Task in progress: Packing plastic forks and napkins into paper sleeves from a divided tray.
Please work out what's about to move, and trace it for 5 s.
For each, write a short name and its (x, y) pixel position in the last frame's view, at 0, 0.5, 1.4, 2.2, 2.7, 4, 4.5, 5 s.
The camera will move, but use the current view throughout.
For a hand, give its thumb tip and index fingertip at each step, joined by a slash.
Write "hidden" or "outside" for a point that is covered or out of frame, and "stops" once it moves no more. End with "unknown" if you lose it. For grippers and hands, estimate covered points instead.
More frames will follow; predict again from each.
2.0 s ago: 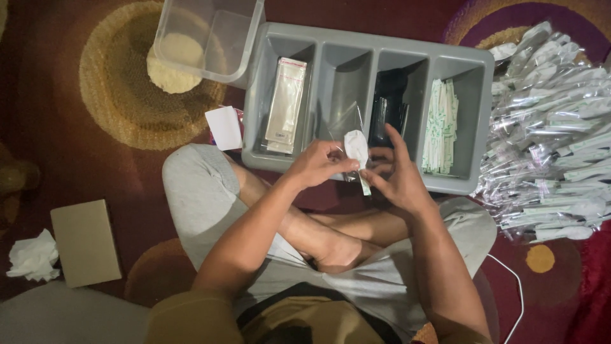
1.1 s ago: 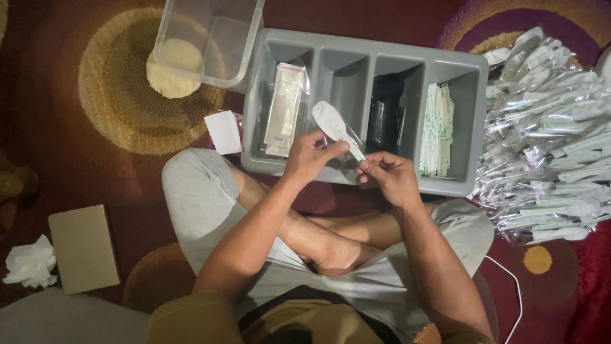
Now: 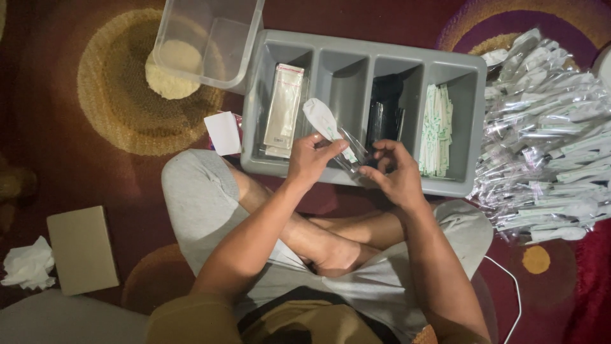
napkin-wrapped fork in clear sleeve: (328, 129) (330, 127) (386, 175) (376, 150) (388, 133) hidden hidden hidden
left hand: (348, 143)/(340, 139) (357, 155)/(350, 155) (380, 210)/(361, 204) (370, 184)/(367, 178) (373, 180)/(371, 177) (300, 170)/(292, 163) (238, 205)/(230, 181) (208, 251)/(225, 223)
right hand: (360, 170)/(376, 147) (360, 166)/(374, 147) (408, 145)/(394, 147) (424, 148)/(426, 148) (389, 157)/(389, 139) (434, 241)/(444, 222) (429, 305)/(436, 293) (419, 301)/(412, 272)

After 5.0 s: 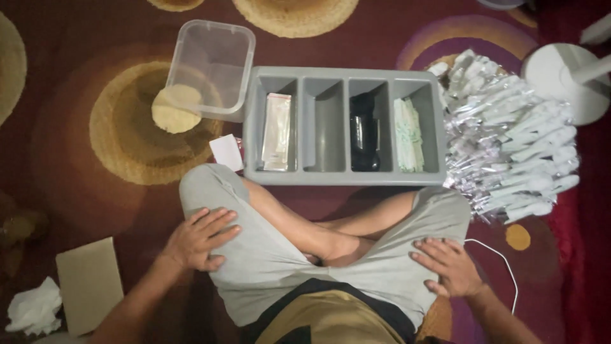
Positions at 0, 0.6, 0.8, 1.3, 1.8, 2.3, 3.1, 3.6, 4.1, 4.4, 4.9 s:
white paper napkin: (226, 153) (226, 153) (226, 153) (226, 153) (226, 153) (218, 155) (329, 185) (405, 179) (445, 158) (441, 162) (407, 155)
left hand: (224, 255)/(238, 226) (209, 235)/(221, 193) (206, 226)/(213, 184) (202, 189)/(202, 169) (207, 164)/(203, 160) (204, 144)/(204, 147) (343, 159)/(345, 161) (350, 135)/(351, 138) (356, 139)/(350, 141) (360, 143)/(359, 142) (412, 181)/(403, 183)
right hand: (425, 281)/(412, 253) (446, 245)/(436, 207) (443, 236)/(435, 204) (434, 213)/(436, 195) (388, 209)/(385, 194) (359, 206)/(356, 199) (332, 198)/(331, 188) (424, 167)/(425, 161) (466, 161)/(459, 155) (461, 158)/(456, 150) (449, 155)/(424, 148)

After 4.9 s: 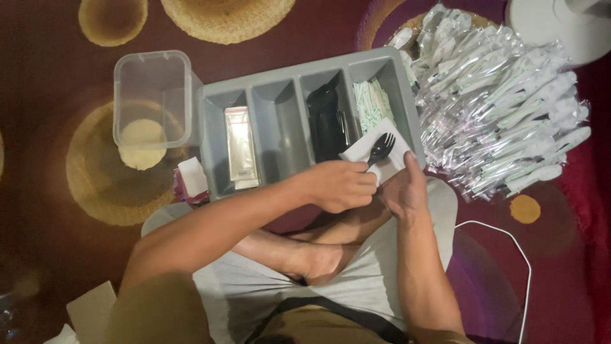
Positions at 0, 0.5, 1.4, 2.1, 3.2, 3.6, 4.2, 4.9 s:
white paper napkin: (376, 151) (368, 160) (354, 172) (353, 173) (350, 170) (348, 170) (334, 162) (333, 169)
black plastic fork: (370, 162) (358, 173) (346, 177) (345, 180) (343, 178) (339, 180) (330, 178) (329, 191)
left hand: (362, 197)/(357, 198) (351, 181)/(331, 145) (341, 194)/(333, 188) (346, 189)/(337, 188) (342, 185)/(336, 189) (340, 183)/(334, 189) (332, 174)/(330, 181) (327, 151)/(320, 144)
right hand: (415, 150)/(392, 142) (367, 161)/(376, 149) (361, 161)/(363, 152) (367, 156)/(366, 150) (372, 155)/(370, 150) (358, 160)/(357, 143) (332, 186)/(330, 160) (331, 188)/(323, 175)

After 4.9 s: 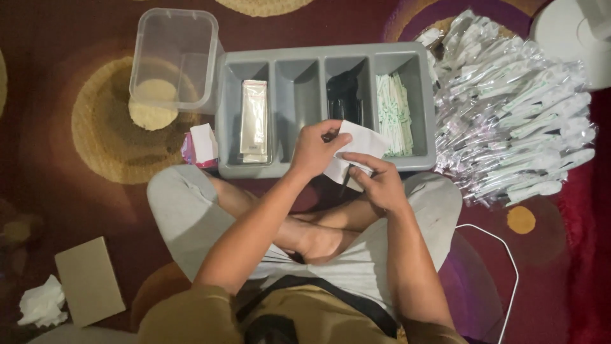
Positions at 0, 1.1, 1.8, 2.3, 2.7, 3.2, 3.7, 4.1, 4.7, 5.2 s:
white paper napkin: (355, 154) (347, 155) (338, 158) (351, 149) (357, 147) (368, 142) (372, 139) (379, 138) (382, 130) (384, 130)
black plastic fork: (347, 176) (347, 171) (345, 172) (347, 165) (349, 161) hidden hidden hidden (363, 145) (364, 145)
left hand: (351, 136)/(344, 128) (336, 143)/(340, 135) (334, 138)/(334, 129) (355, 137)/(351, 118) (347, 161)/(340, 152) (350, 165)/(356, 155) (356, 170)/(358, 169) (366, 157)/(366, 156) (359, 149)/(358, 147) (361, 151)/(359, 151)
right hand: (350, 172)/(345, 158) (344, 172)/(377, 129) (346, 173)/(373, 131) (344, 166)/(349, 145) (353, 163)/(359, 138) (361, 154)/(371, 130) (360, 150)/(374, 126) (368, 143)/(385, 122) (378, 143)/(389, 120) (369, 144)/(388, 122)

